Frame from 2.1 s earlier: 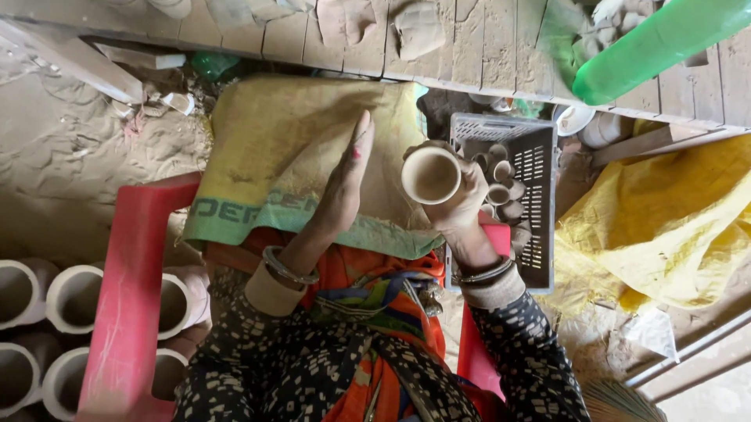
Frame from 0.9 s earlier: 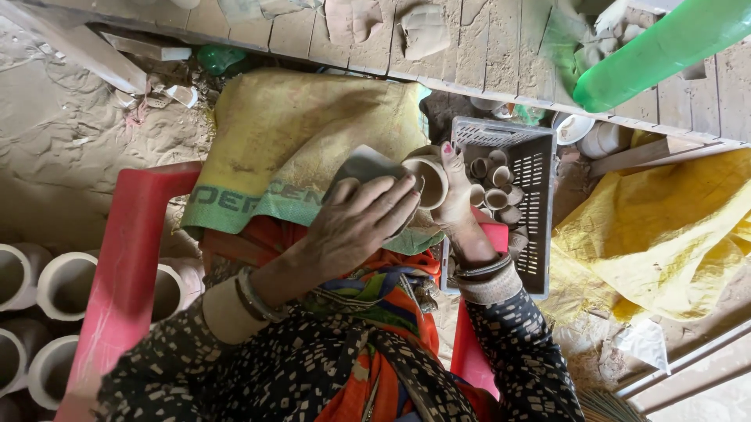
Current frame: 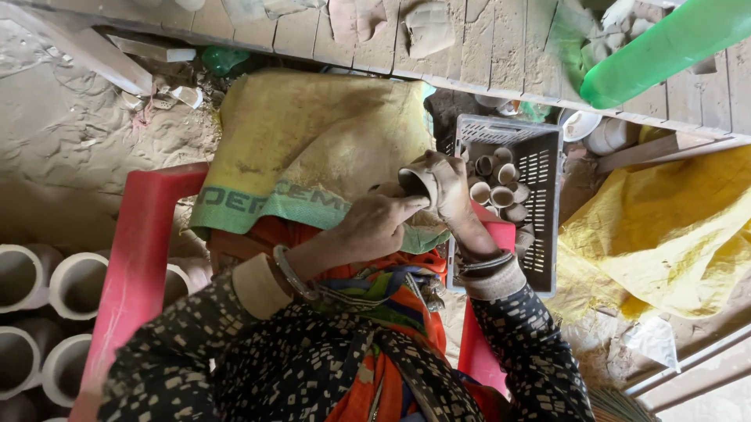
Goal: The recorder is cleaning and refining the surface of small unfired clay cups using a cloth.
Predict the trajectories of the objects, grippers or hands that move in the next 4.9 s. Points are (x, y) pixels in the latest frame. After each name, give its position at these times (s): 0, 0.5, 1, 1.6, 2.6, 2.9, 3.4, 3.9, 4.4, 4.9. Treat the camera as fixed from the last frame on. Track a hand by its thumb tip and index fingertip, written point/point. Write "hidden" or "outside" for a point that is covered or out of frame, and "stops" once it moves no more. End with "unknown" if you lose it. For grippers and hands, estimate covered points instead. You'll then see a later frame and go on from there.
small unfired clay cup: (419, 186) (411, 187) (431, 180) (464, 177) (382, 197) (453, 144) (371, 174) (412, 177) (442, 208) (421, 202)
pinkish-grey sanding cloth: (385, 193) (383, 190) (350, 177) (354, 189) (360, 187) (319, 151) (351, 188) (346, 169) (342, 175) (357, 180)
left hand: (400, 214)/(420, 198) (400, 210)/(419, 196) (344, 189)/(354, 175) (350, 209)/(369, 172) (363, 151)/(383, 152) (311, 150)/(324, 156) (343, 141)/(360, 125) (320, 148)/(346, 128) (319, 153)/(338, 128) (333, 159)/(355, 135)
right hand: (411, 174)/(417, 159) (412, 170)/(410, 159) (447, 151)/(422, 154) (463, 167)/(429, 167) (366, 212)/(376, 209) (432, 164)/(441, 137) (373, 194)/(386, 170) (434, 181)/(419, 157) (457, 171)/(409, 190) (446, 172)/(409, 176)

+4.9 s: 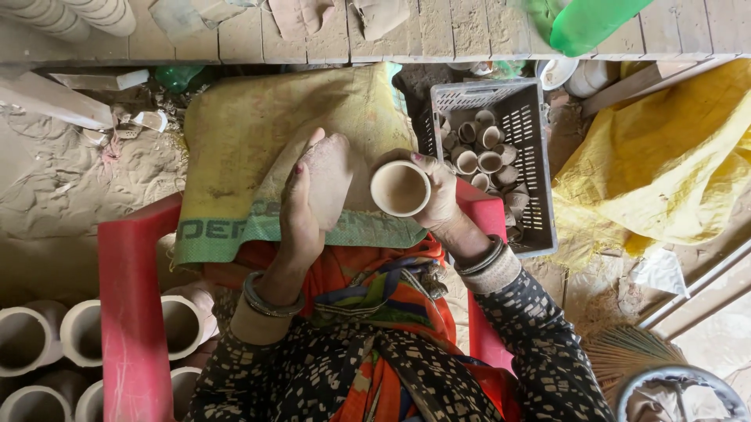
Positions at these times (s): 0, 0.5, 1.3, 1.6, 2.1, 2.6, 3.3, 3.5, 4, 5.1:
small unfired clay cup: (400, 188) (405, 176) (410, 186) (408, 182) (412, 176) (416, 172) (443, 150) (442, 151) (403, 177) (399, 188)
pinkish-grey sanding cloth: (327, 179) (334, 172) (382, 204) (383, 196) (400, 200) (377, 202) (223, 200) (244, 214) (245, 207) (251, 193)
yellow and green cement sack: (299, 158) (299, 158) (299, 158) (299, 158) (299, 158) (299, 158) (311, 156) (306, 158) (310, 153) (374, 148)
left hand: (297, 164)/(318, 133) (337, 179)/(327, 143) (400, 230)/(423, 193) (401, 219)/(417, 193) (402, 214)/(421, 191) (362, 208)/(381, 191) (228, 198)/(231, 171) (249, 227)/(252, 212) (248, 226)/(250, 221) (216, 247)/(232, 216)
right hand: (420, 153)/(384, 163) (428, 147)/(390, 149) (429, 155)/(396, 168) (405, 170)/(399, 163) (409, 164)/(404, 157) (436, 144)/(403, 151) (468, 136)/(421, 141) (458, 132)/(418, 141) (411, 155)/(391, 166) (415, 170)/(395, 172)

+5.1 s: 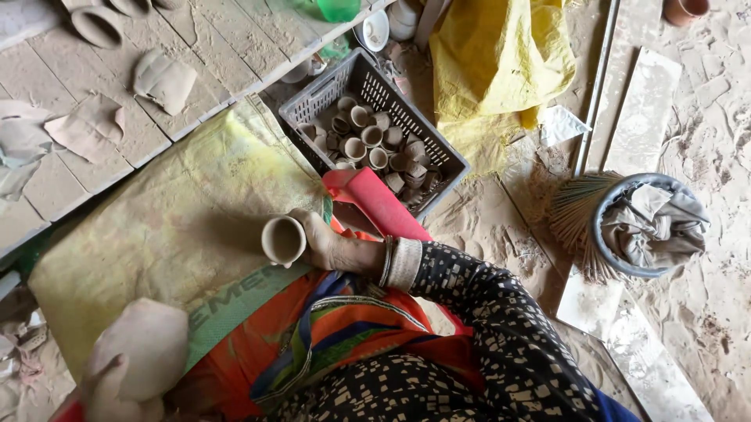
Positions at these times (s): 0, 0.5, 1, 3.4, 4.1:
small unfired clay cup: (284, 239) (291, 236) (311, 225) (296, 220) (348, 195)
pinkish-grey sanding cloth: (143, 348) hidden hidden (163, 326) (151, 330)
right hand: (286, 215)/(270, 229) (320, 202)/(308, 204) (320, 197)/(308, 213) (313, 195)/(299, 205) (364, 165)/(334, 175)

